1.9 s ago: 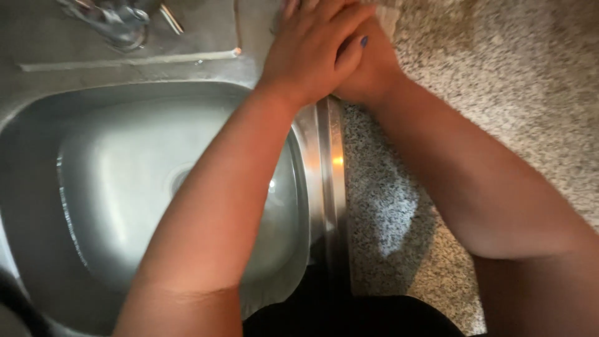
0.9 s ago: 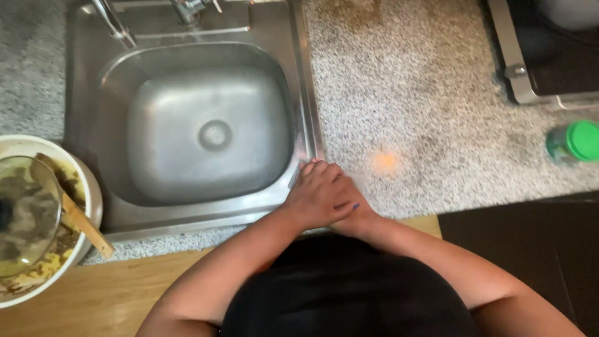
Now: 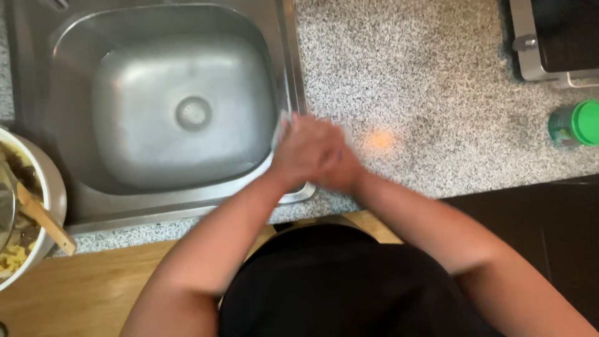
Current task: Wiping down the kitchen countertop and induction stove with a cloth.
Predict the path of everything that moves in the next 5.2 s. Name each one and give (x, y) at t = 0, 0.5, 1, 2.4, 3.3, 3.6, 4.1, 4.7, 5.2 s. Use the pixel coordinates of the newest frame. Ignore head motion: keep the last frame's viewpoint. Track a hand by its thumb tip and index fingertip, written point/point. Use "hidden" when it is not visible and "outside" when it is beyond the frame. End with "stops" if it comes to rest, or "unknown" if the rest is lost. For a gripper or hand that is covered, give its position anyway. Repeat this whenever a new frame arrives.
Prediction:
light grey cloth: (304, 139) (314, 122) (338, 148) hidden (243, 184) (231, 192) stops
white pan of food with glass lid and wooden spoon: (14, 211) (14, 211) (14, 211) (14, 211) (14, 211) (14, 211) outside (26, 175) (311, 143)
left hand: (337, 161)/(343, 142) (342, 138)/(346, 129) (376, 162)/(387, 143) (378, 209)/(389, 184) (203, 199)/(193, 170) outside outside outside (222, 175)/(218, 138)
right hand: (297, 161)/(287, 128) (298, 144)/(285, 116) (336, 165)/(332, 129) (351, 179)/(335, 160) (202, 211)/(182, 184) (96, 191)/(92, 170) (32, 169)/(37, 148) (131, 174)/(130, 149) (401, 169)/(403, 146)

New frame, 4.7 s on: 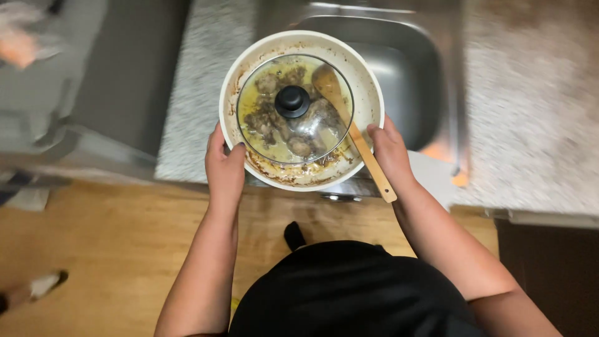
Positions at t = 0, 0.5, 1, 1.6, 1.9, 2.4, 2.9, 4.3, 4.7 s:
white pan of food with glass lid and wooden spoon: (301, 110) (502, 133) (554, 142) (549, 123) (555, 114) (565, 62) (579, 50) outside outside
small tub with green lid: outside outside outside outside outside outside outside outside (541, 125)
left hand: (241, 146)/(232, 116) (456, 143)/(462, 115) (535, 139)/(546, 115) (526, 127)/(527, 104) (529, 120)/(525, 93) (545, 69)/(544, 42) (550, 59)/(539, 35) outside (540, 135)/(527, 107)
right hand: (373, 128)/(367, 112) (586, 172)/(585, 156) outside outside outside outside outside outside (550, 141)/(575, 92)

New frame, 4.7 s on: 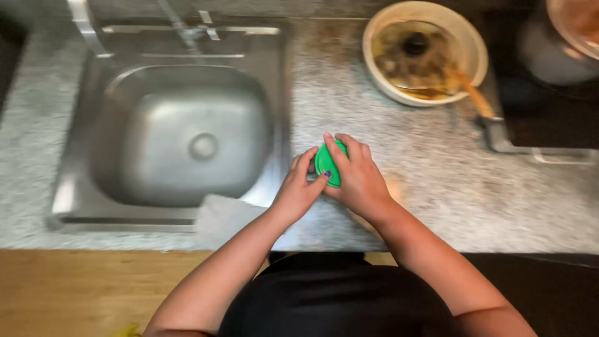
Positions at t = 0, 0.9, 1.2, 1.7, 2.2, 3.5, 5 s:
light grey cloth: (227, 222) (227, 222) (227, 222) (227, 217) (212, 223) (116, 238) outside
small tub with green lid: (331, 164) (240, 46) (236, 60) stops
left hand: (328, 175)/(316, 147) (234, 61)/(227, 44) (221, 130)/(223, 110) (201, 200)/(202, 190) (201, 211)/(188, 191) (111, 256)/(121, 239) outside
right hand: (327, 183)/(326, 134) (232, 70)/(236, 24) (230, 106)/(224, 76) (222, 210)/(220, 193) (210, 227)/(194, 199) (89, 255)/(80, 231) outside

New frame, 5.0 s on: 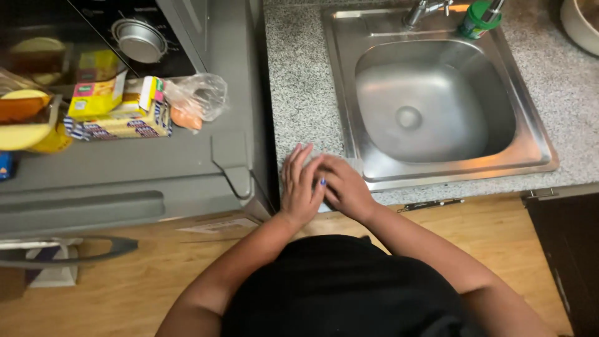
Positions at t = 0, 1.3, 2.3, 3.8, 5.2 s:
light grey cloth: (335, 172) (312, 120) (290, 66) (335, 108) (340, 166)
left hand: (322, 181)/(320, 156) (327, 128)/(318, 110) (323, 130)/(312, 109) (327, 128)/(309, 103) (322, 179)/(307, 156)
right hand: (321, 188)/(315, 168) (303, 147)/(285, 128) (279, 85)/(267, 71) (329, 134)/(320, 103) (328, 177)/(331, 146)

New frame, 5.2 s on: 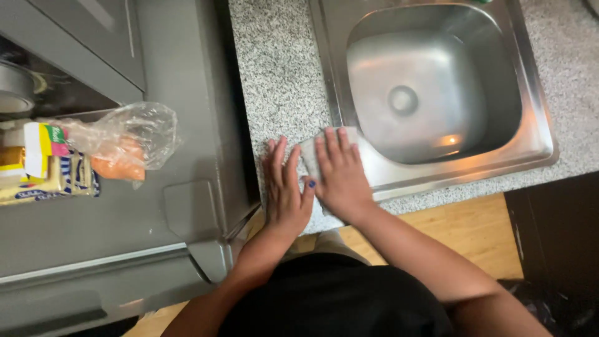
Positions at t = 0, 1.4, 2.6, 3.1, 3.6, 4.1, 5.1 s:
light grey cloth: (331, 161) (295, 159) (412, 170) (411, 176) (380, 174) (389, 159) (486, 166)
left hand: (310, 178)/(293, 147) (319, 179)/(312, 144) (443, 207)/(439, 170) (452, 205)/(452, 173) (413, 209)/(420, 175) (426, 196)/(434, 165) (491, 158)/(505, 141)
right hand: (315, 171)/(323, 133) (289, 169)/(291, 134) (401, 190)/(408, 158) (402, 198)/(401, 167) (373, 199)/(372, 164) (385, 178)/(386, 150) (487, 170)/(491, 156)

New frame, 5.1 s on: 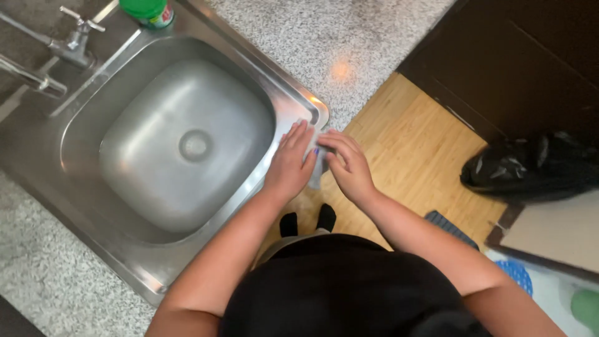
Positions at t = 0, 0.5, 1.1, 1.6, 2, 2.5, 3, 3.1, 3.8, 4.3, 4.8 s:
light grey cloth: (314, 157) (304, 142) (320, 100) (367, 46) (395, 21) (411, 20) (430, 6) outside outside outside outside
left hand: (311, 149)/(308, 124) (304, 148)/(304, 114) (324, 101)/(329, 70) (367, 50)/(374, 21) (394, 27)/(399, 3) (408, 19)/outside outside outside outside outside outside
right hand: (320, 159)/(311, 146) (305, 158)/(313, 128) (325, 109)/(334, 82) (367, 61)/(376, 33) (394, 35)/(404, 8) (405, 22)/(415, 31) (424, 7)/(426, 15) (422, 3)/(426, 7) outside outside outside

